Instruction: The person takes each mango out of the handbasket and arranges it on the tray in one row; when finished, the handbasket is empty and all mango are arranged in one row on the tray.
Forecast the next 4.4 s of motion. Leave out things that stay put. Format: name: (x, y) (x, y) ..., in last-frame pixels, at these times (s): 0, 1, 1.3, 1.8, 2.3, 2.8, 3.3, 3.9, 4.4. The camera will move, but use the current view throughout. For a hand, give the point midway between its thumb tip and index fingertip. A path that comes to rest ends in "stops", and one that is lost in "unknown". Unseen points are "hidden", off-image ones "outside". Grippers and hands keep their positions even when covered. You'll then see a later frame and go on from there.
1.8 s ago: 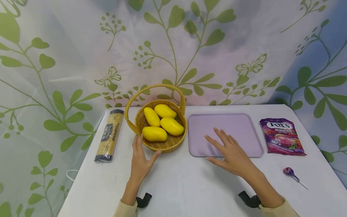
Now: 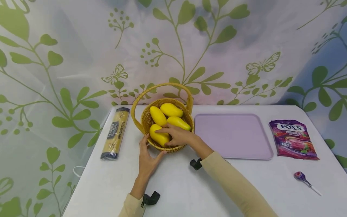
yellow mango: (159, 135) (159, 132) (163, 130) (183, 121) (208, 126) (207, 129) stops
right hand: (162, 139) (163, 137) (166, 134) (186, 128) (210, 131) (210, 132) (210, 132) (211, 129) (195, 128)

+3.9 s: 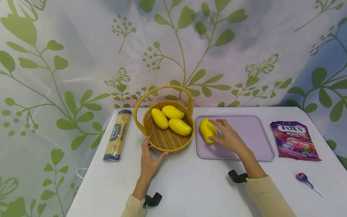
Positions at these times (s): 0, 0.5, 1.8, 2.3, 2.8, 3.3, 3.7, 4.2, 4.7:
yellow mango: (180, 127) (180, 127) (174, 130) (173, 129) (179, 126) (202, 117) (221, 119) (224, 127) (223, 129)
right hand: (212, 130) (196, 128) (174, 133) (174, 133) (180, 130) (205, 122) (223, 123) (226, 129) (226, 131)

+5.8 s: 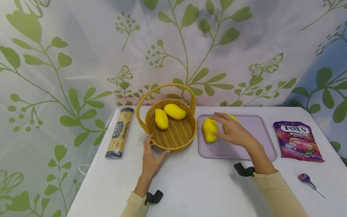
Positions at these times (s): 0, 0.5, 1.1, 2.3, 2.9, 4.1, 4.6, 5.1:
yellow mango: (175, 111) (175, 111) (172, 111) (173, 122) (173, 120) (210, 119) (236, 116) (246, 123)
right hand: (214, 127) (183, 127) (171, 119) (172, 127) (173, 126) (211, 125) (237, 121) (247, 126)

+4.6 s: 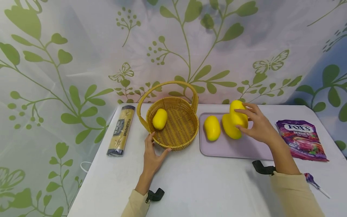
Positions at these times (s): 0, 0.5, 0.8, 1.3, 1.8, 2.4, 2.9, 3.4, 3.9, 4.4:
yellow mango: (239, 115) (249, 122) (248, 126) (244, 128) stops
yellow mango: (159, 119) (159, 119) (159, 119) (159, 119) (159, 119) (159, 119) (159, 119) (159, 119) (158, 120) (161, 126)
right hand: (239, 120) (249, 125) (248, 128) (244, 130) (243, 128) (228, 120) (187, 129) (167, 123) (160, 124) (162, 133)

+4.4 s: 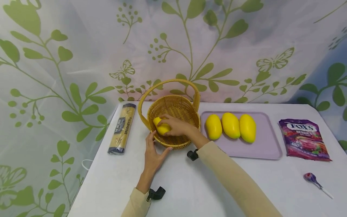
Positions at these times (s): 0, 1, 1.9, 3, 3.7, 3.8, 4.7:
yellow mango: (162, 125) (170, 122) (204, 117) (264, 119) (264, 127) stops
right hand: (163, 131) (171, 128) (206, 125) (264, 123) (265, 129) (264, 130) (260, 133)

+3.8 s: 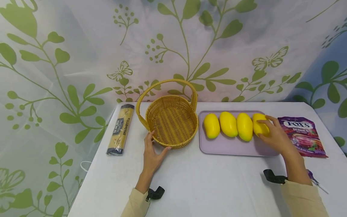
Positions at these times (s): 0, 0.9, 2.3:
left hand: (164, 139) (164, 140) (171, 161)
right hand: (261, 128) (257, 131) (245, 164)

